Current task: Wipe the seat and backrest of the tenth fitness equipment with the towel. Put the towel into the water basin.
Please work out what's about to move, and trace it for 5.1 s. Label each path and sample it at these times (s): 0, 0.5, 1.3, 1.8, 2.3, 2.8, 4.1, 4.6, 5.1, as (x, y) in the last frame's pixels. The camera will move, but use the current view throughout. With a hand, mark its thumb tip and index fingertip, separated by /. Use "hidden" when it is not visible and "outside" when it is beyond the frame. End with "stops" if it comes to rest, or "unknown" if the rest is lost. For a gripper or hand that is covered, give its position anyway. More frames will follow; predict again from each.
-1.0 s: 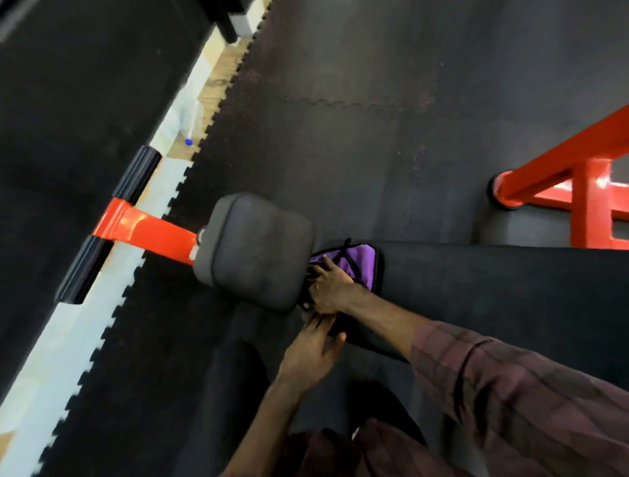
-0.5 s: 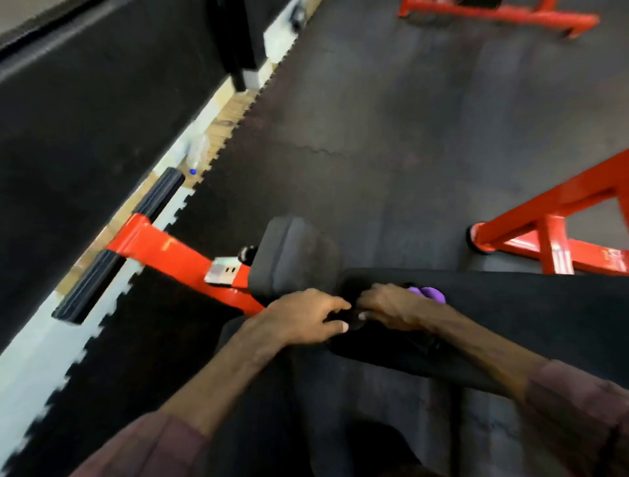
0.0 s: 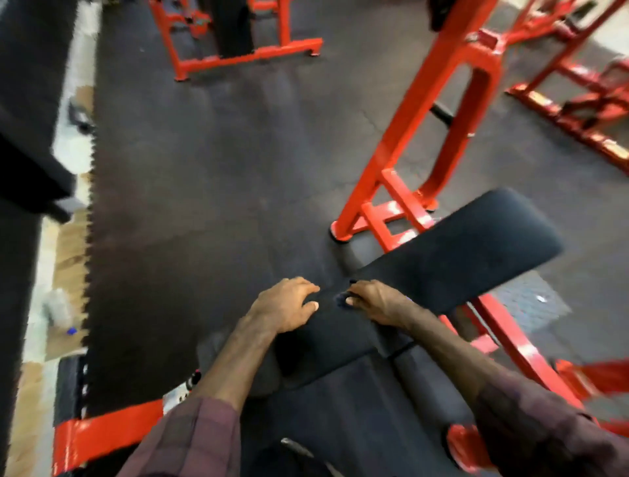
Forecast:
purple and gray towel: (385, 332) outside hidden hidden hidden hidden hidden hidden hidden
left hand: (315, 301)/(317, 284) (560, 301)/(549, 277) unknown
right hand: (350, 300)/(353, 301) outside unknown

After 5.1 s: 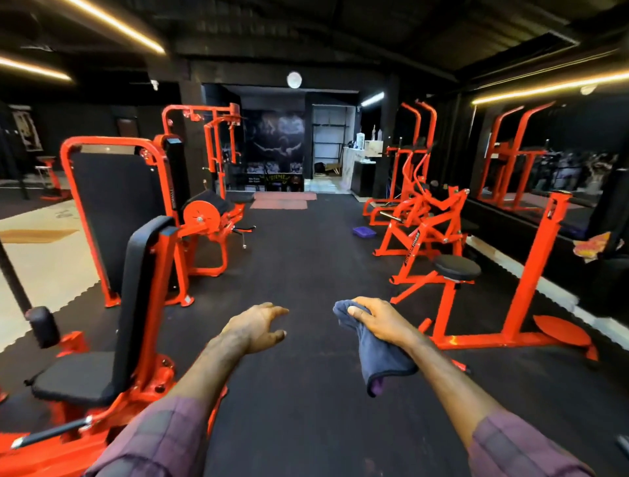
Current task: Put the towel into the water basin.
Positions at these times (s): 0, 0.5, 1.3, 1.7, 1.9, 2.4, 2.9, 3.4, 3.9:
purple and gray towel: (378, 353) (340, 260) (329, 208) (329, 194) (333, 193) (340, 185) (345, 181) (351, 183) (358, 186)
left hand: (283, 329)/(286, 306) (285, 247)/(288, 239) (300, 203)/(301, 199) (305, 189)/(307, 186) (310, 185)/(311, 183) (320, 178)/(321, 177) (330, 174)/(331, 174) (339, 179)/(341, 178) (349, 183)/(350, 184)
right hand: (351, 307)/(344, 309) (330, 239)/(326, 239) (323, 198)/(321, 198) (324, 184)/(324, 187) (330, 185)/(328, 185) (336, 178)/(337, 179) (343, 175)/(344, 177) (350, 178)/(350, 178) (358, 183)/(358, 184)

